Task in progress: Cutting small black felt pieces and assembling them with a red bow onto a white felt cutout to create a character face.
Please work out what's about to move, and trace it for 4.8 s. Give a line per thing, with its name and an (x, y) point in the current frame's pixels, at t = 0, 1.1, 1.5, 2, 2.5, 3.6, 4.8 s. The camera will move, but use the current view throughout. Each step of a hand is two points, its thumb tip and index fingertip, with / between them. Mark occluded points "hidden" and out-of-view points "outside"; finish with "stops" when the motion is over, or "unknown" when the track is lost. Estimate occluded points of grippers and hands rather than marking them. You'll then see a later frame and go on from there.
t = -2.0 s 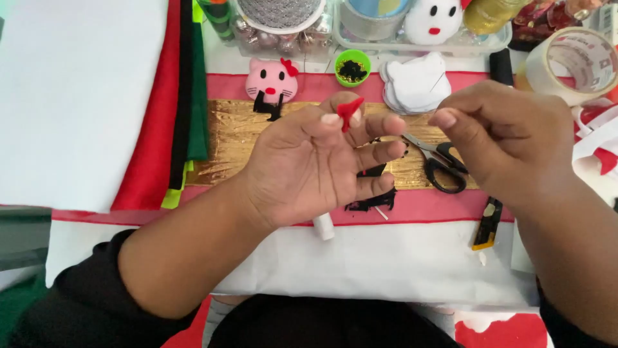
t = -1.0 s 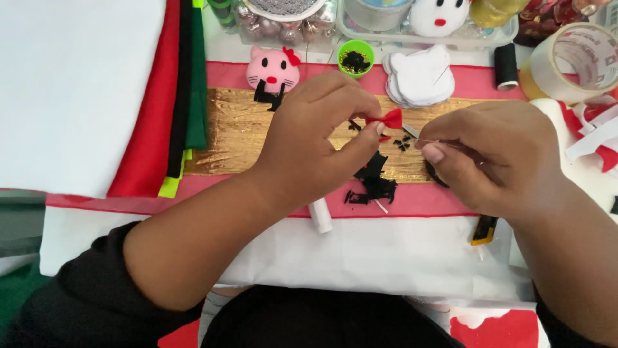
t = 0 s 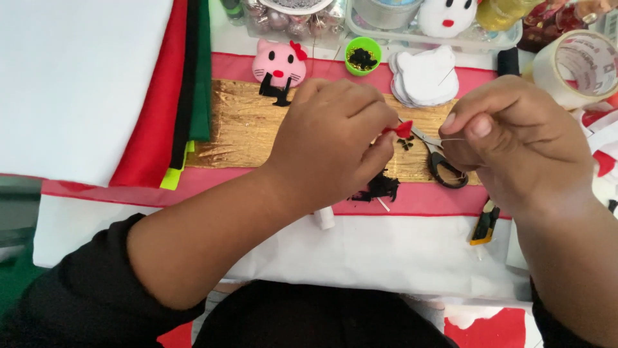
small red felt bow: (401, 130) (372, 78) (356, 64) (344, 47) (353, 55) stops
black-handled scissors: (438, 157) (438, 157) (438, 157) (438, 157) (438, 157) (513, 79) (455, 117)
sewing needle with white thread: (450, 139) (449, 103) (475, 102) (495, 64) hidden hidden hidden
left hand: (387, 129)/(386, 131) (354, 87)/(349, 96) (342, 74)/(334, 83) (327, 59)/(325, 68) (337, 68)/(330, 73) (340, 61)/(334, 62) (337, 61)/(334, 63)
right hand: (476, 125)/(449, 126) (454, 100)/(449, 118) (471, 87)/(473, 100) (499, 57)/(494, 82) (478, 167)/(479, 146) (474, 118)/(493, 97) (470, 139)/(479, 102)

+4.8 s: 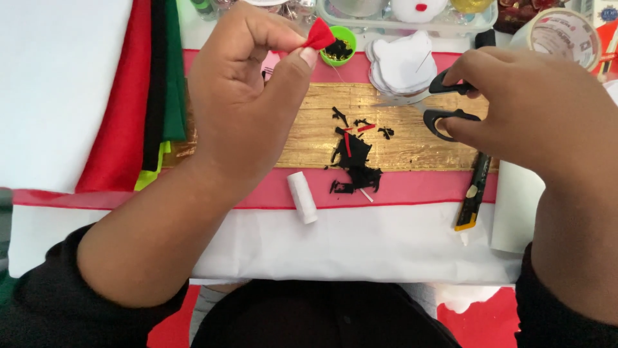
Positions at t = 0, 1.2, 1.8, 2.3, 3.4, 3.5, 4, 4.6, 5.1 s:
small red felt bow: (318, 37) (337, 60) (385, 139) (380, 130) (294, 10) (295, 8) (355, 75) (394, 158) (393, 159)
black-handled scissors: (435, 102) (430, 125) (432, 123) stops
sewing needle with white thread: hidden hidden hidden hidden (428, 73) (438, 60) (490, 27) (412, 93) (396, 105)
left hand: (304, 48)/(299, 50) (321, 71)/(316, 69) (365, 141)/(367, 137) (361, 133)/(360, 128) (286, 25)/(281, 33) (286, 24)/(278, 32) (343, 84)/(339, 84) (378, 160)/(379, 153) (379, 159)/(380, 157)
right hand: (452, 123)/(459, 85) (452, 127)/(468, 148) (376, 139)/(367, 128) (390, 132)/(375, 97) (442, 69)/(429, 80) (453, 57)/(444, 59) (504, 22)/(510, 26) (408, 103)/(414, 93) (404, 108)/(399, 109)

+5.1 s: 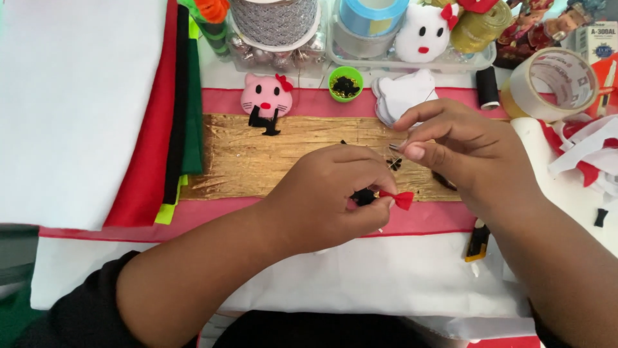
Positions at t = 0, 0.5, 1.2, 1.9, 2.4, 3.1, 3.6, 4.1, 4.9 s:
small red felt bow: (400, 199) (393, 177) (399, 182) (393, 169) (393, 167) (394, 147) (400, 153) (397, 155) (390, 148)
sewing needle with white thread: (401, 145) (412, 152) (403, 165) (389, 180) (386, 182) (392, 163) (393, 162) (388, 158) (378, 142)
left hand: (387, 199)/(388, 197) (376, 178)/(380, 173) (380, 177)/(379, 182) (377, 166)/(374, 176) (375, 172)/(371, 172) (381, 157)/(380, 149) (388, 165)/(388, 157) (384, 164)/(387, 157) (377, 157)/(379, 148)
right hand: (409, 149)/(404, 149) (417, 149)/(426, 151) (408, 163)/(420, 160) (396, 190)/(398, 178) (390, 186)/(390, 182) (403, 166)/(408, 159) (407, 161)/(414, 160) (397, 164)/(406, 163) (382, 188)/(392, 124)

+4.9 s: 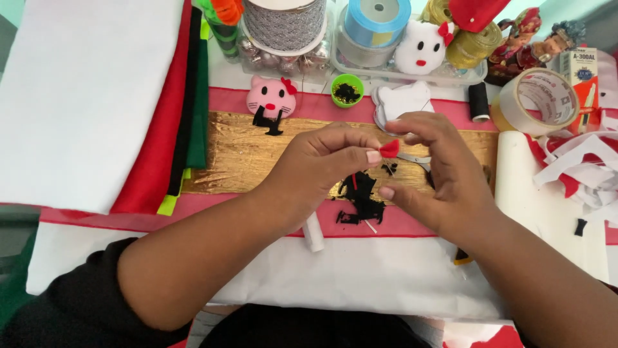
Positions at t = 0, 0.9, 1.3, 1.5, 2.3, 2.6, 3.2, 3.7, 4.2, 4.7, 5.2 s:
small red felt bow: (389, 150) (393, 148) (394, 150) (397, 154) (396, 153) (391, 150) (378, 130) stops
sewing needle with white thread: (378, 143) hidden hidden hidden hidden hidden (377, 162) (378, 161) (387, 162) (382, 166) (379, 165)
left hand: (376, 158)/(378, 149) (379, 155)/(384, 144) (382, 158)/(385, 149) (385, 162)/(388, 157) (388, 165)/(395, 155) (383, 159)/(390, 150) (369, 141)/(371, 136) (368, 141)/(374, 135) (372, 143)/(375, 135) (368, 141)/(372, 137) (368, 143)/(371, 138)
right hand: (380, 187)/(391, 127) (391, 164)/(376, 166) (393, 163)/(379, 169) (397, 166)/(387, 175) (389, 170)/(384, 193) (392, 165)/(387, 189) (384, 170)/(377, 155) (390, 156)/(382, 166) (395, 160)/(401, 150) (386, 168)/(392, 160) (382, 168)/(388, 159)

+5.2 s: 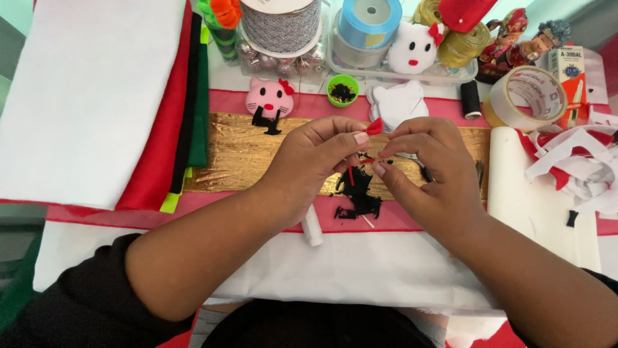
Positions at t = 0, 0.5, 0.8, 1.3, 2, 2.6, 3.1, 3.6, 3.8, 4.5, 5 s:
small red felt bow: (374, 128) (376, 130) (376, 130) (376, 133) (372, 128) (381, 134) (378, 131) (384, 149) (385, 147) (388, 156) (390, 162)
left hand: (364, 138)/(366, 134) (366, 140)/(370, 138) (365, 139)/(369, 138) (366, 140)/(371, 138) (364, 136)/(367, 133) (372, 143)/(375, 141) (367, 140)/(370, 136) (372, 157)/(374, 153) (373, 155)/(375, 150) (375, 161)/(377, 157) (378, 165)/(380, 161)
right hand: (378, 162)/(383, 154) (375, 158)/(375, 153) (374, 163)/(383, 135) (379, 161)/(383, 157) (379, 165)/(383, 170) (379, 162)/(382, 160) (380, 167)/(383, 168) (387, 172)/(391, 175) (397, 175)/(400, 173) (400, 161)/(404, 165) (401, 160)/(405, 164)

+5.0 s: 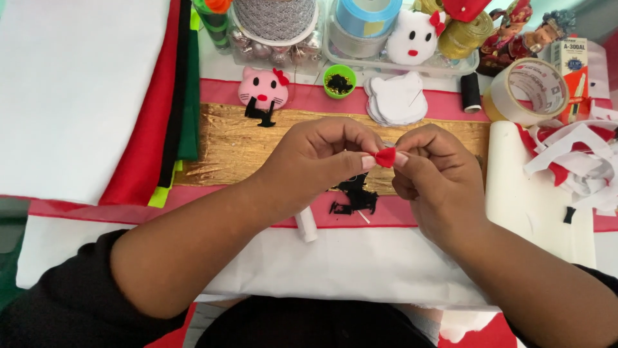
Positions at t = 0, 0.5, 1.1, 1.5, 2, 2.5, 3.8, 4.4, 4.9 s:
small red felt bow: (385, 157) (386, 151) (377, 138) (376, 138) (377, 139) (376, 136) (376, 132) (381, 138) (383, 141)
left hand: (373, 160)/(375, 156) (374, 157)/(374, 152) (364, 147)/(365, 143) (367, 147)/(365, 142) (367, 148)/(365, 143) (367, 145)/(365, 141) (366, 141)/(370, 139) (371, 146)/(374, 146) (373, 149)/(373, 144)
right hand: (397, 154)/(401, 159) (396, 152)/(412, 144) (389, 146)/(384, 140) (382, 147)/(384, 138) (380, 149)/(384, 141) (390, 145)/(383, 133) (393, 145)/(391, 140) (391, 152)/(388, 148) (388, 152)/(384, 148)

